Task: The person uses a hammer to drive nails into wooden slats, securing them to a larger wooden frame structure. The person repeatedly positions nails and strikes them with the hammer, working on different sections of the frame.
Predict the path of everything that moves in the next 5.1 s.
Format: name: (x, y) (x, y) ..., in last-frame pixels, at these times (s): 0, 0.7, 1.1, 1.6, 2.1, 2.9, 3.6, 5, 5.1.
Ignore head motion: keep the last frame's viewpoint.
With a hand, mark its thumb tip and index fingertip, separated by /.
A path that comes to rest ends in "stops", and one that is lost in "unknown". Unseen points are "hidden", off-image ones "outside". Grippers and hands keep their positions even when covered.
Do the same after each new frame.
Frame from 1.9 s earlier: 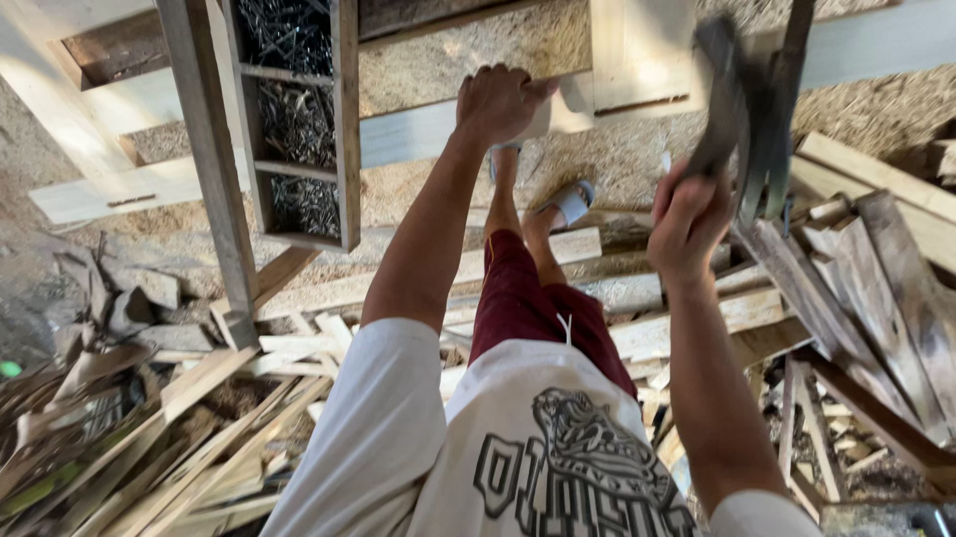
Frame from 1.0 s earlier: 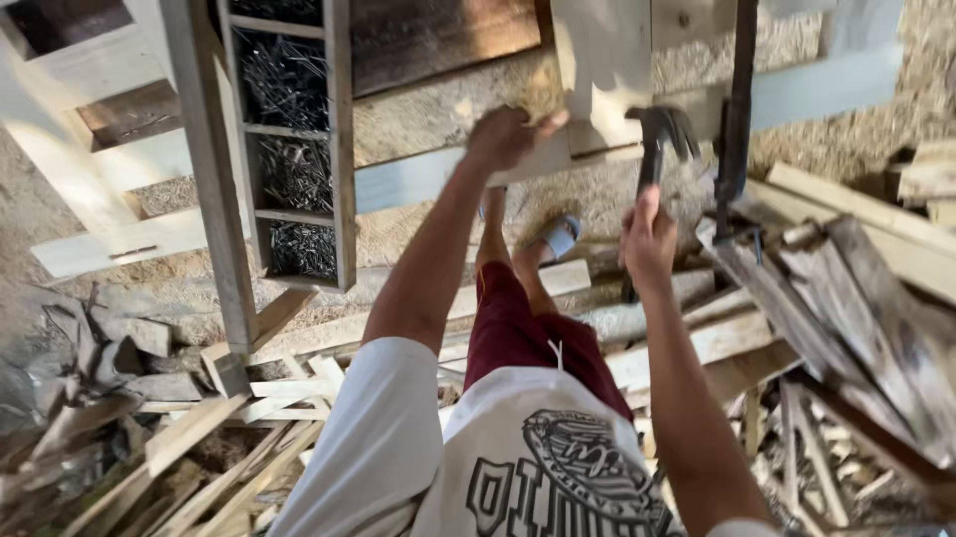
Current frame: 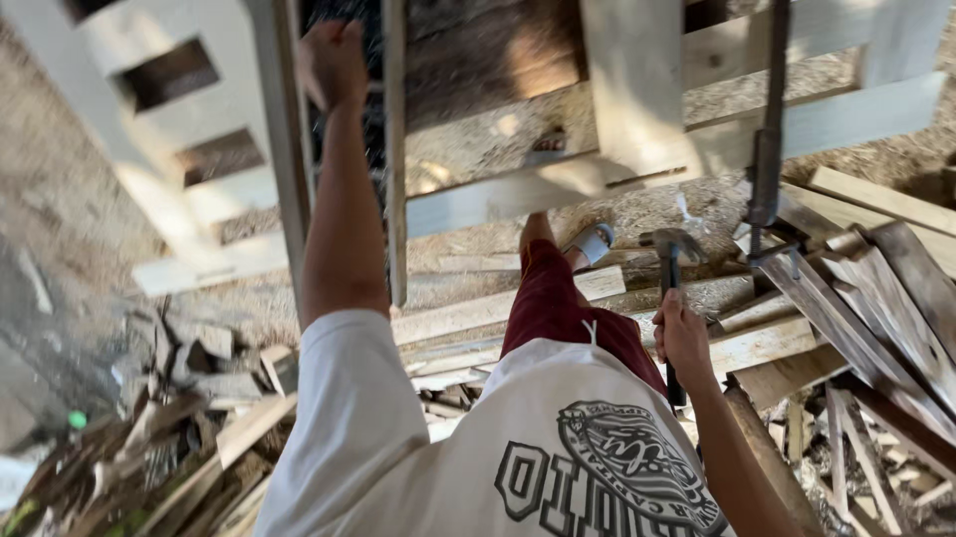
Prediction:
claw hammer with black handle: (671, 291) (694, 241) (760, 209) (871, 231) (940, 235) (913, 153) outside (939, 219) (940, 218)
small metal nail: hidden hidden hidden (816, 196) hidden hidden hidden (928, 83) (938, 81)
left hand: (351, 24)/(346, 26) (326, 16)/(324, 27) (597, 85)/(602, 94) (803, 224)/(808, 214) (836, 204)/(840, 209) (878, 103)/(860, 104) (849, 63)/(854, 53) (927, 87)/(929, 82) (918, 93)/(920, 87)
right hand: (674, 291)/(658, 323) (702, 242)/(672, 279) (727, 228)/(713, 256) (818, 243)/(810, 272) (896, 242)/(881, 263) (892, 185)/(872, 195) outside (934, 236)/(872, 256) (934, 235)/(872, 256)

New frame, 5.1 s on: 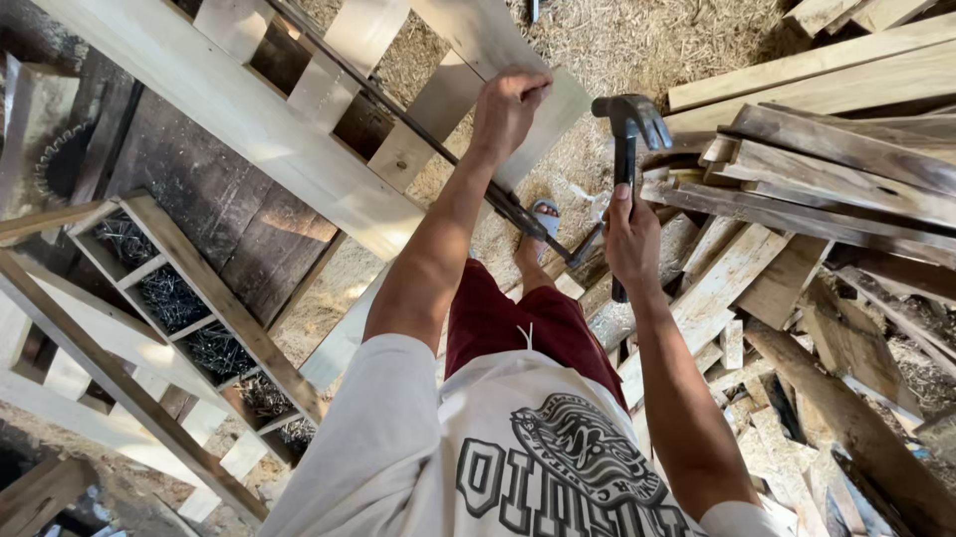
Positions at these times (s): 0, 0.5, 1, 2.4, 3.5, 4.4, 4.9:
claw hammer with black handle: (624, 170) (589, 120) (601, 96) (575, 153) (722, 307) (567, 114) (493, 120)
left hand: (546, 87)/(547, 80) (544, 87)/(548, 89) (439, 78)/(423, 42) (288, 280)/(289, 278) (148, 308)/(161, 315) (413, 226)/(424, 213) (499, 207)/(504, 193)
right hand: (624, 190)/(610, 225) (592, 149)/(590, 179) (593, 134)/(582, 161) (567, 158)/(575, 199) (697, 310)/(691, 335) (553, 177)/(550, 173) (508, 195)/(516, 192)

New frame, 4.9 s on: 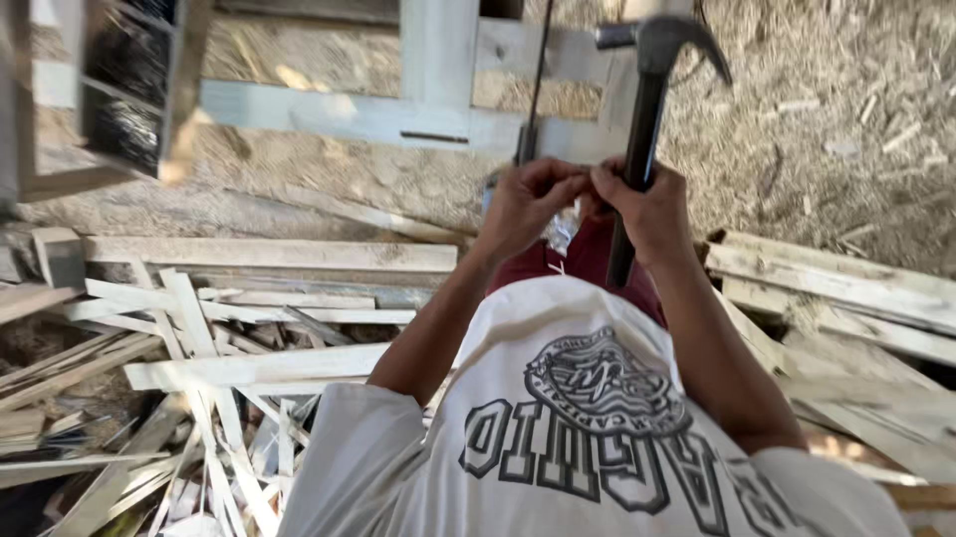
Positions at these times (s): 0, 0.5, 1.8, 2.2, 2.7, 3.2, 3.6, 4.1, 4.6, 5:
claw hammer with black handle: (641, 134) (745, 112) outside outside outside outside outside outside outside outside
left hand: (578, 182)/(584, 178) (666, 156)/(684, 151) outside outside outside outside outside outside outside outside
right hand: (595, 182)/(594, 185) (730, 158)/(730, 162) outside outside outside outside outside outside outside outside

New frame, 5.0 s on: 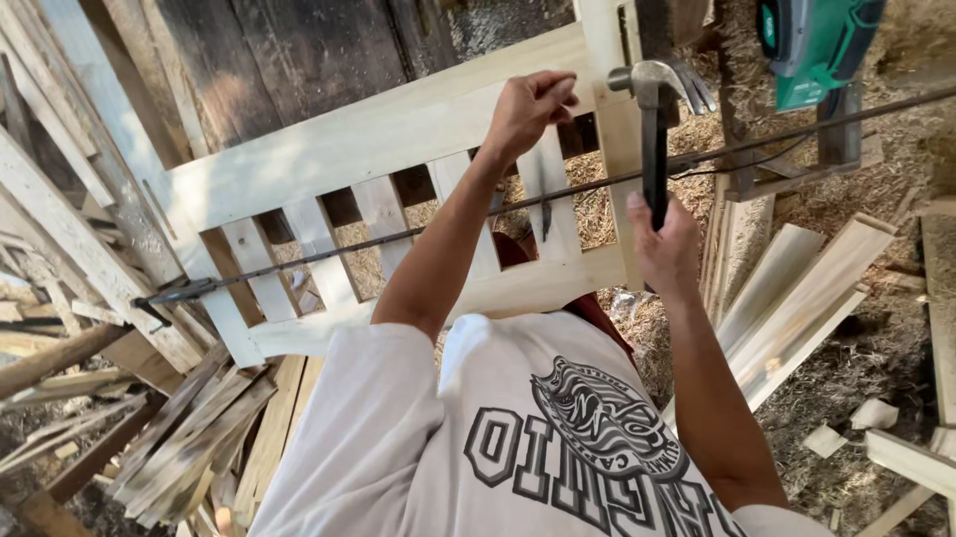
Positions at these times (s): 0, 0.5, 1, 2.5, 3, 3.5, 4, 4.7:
claw hammer with black handle: (654, 157) (671, 118) (656, 70) (639, 72) (648, 70) (695, 173) (714, 228) (680, 336)
small metal nail: hidden hidden hidden hidden hidden (625, 213) (665, 272) (641, 246)
left hand: (573, 91)/(578, 82) (614, 185)/(630, 156) (606, 114)/(608, 106) (513, 67)/(512, 46) (535, 108)/(552, 78) (619, 193)/(644, 164) (663, 277)/(665, 264) (634, 255)/(638, 245)
right hand: (634, 199)/(637, 217) (632, 171)/(635, 173) (629, 123)/(635, 123) (649, 95)/(676, 89) (631, 119)/(642, 134) (642, 214)/(636, 218) (675, 271)/(681, 271) (653, 367)/(661, 365)

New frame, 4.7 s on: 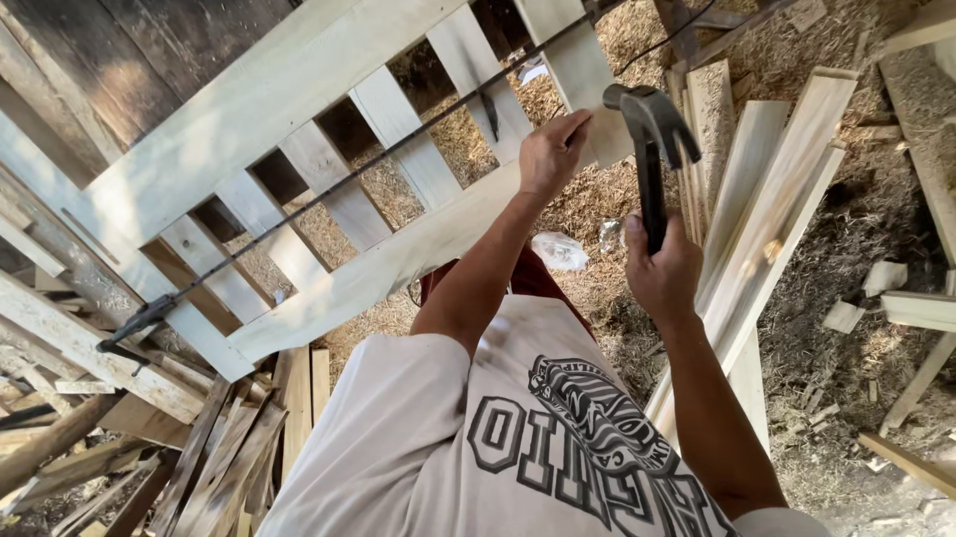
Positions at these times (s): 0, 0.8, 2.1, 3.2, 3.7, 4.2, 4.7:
claw hammer with black handle: (650, 182) (691, 173) (676, 192) (694, 188) (812, 214) (751, 197) (706, 115)
left hand: (584, 129)/(586, 117) (559, 158)/(551, 140) (561, 176)/(552, 172) (598, 141)/(596, 137) (578, 182)/(584, 194) (540, 187)/(535, 182) (545, 199)/(537, 190)
right hand: (631, 224)/(640, 223) (652, 236)/(650, 235) (680, 227)/(680, 220) (697, 229)/(704, 225) (753, 264)/(752, 244) (729, 250)/(717, 240) (717, 150)/(715, 172)

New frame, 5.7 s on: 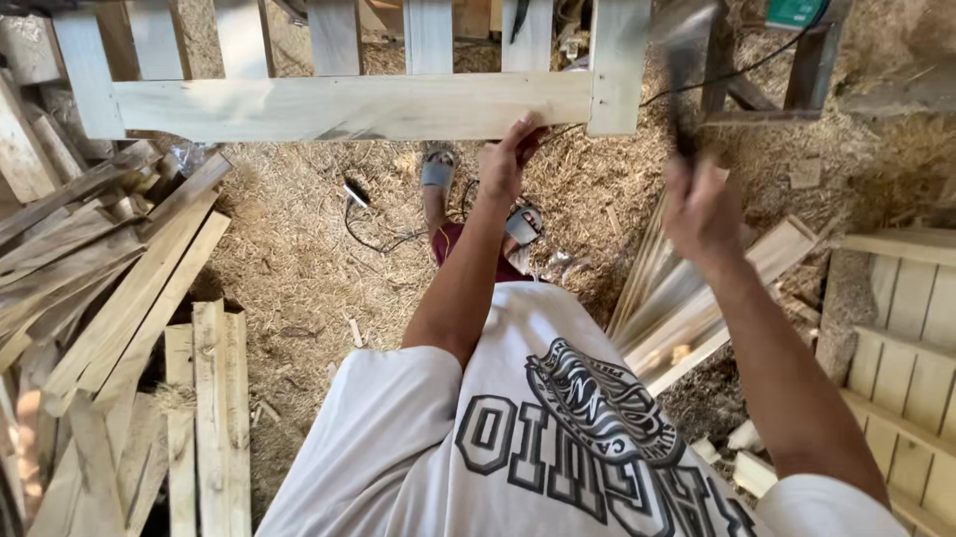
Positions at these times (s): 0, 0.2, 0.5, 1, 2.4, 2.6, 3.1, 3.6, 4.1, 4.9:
claw hammer with black handle: (683, 119) (645, 179) (740, 142) (613, 175) (180, 63) (250, 65) (255, 11) outside outside (208, 72)
left hand: (526, 121)/(529, 120) (528, 123)/(533, 121) (526, 132)/(529, 133) (494, 170)/(500, 174) (220, 122)/(245, 132) (161, 109)/(128, 158) (152, 112)/(118, 121) (124, 196)/(156, 218) outside/(18, 22) outside
right hand: (675, 162)/(678, 169) (641, 216)/(645, 234) (676, 192)/(665, 193) (599, 220)/(606, 218) (193, 85)/(234, 77) (262, 92)/(302, 99) (255, 35)/(276, 60) outside (241, 12)/(247, 35) (198, 4)/(222, 47)

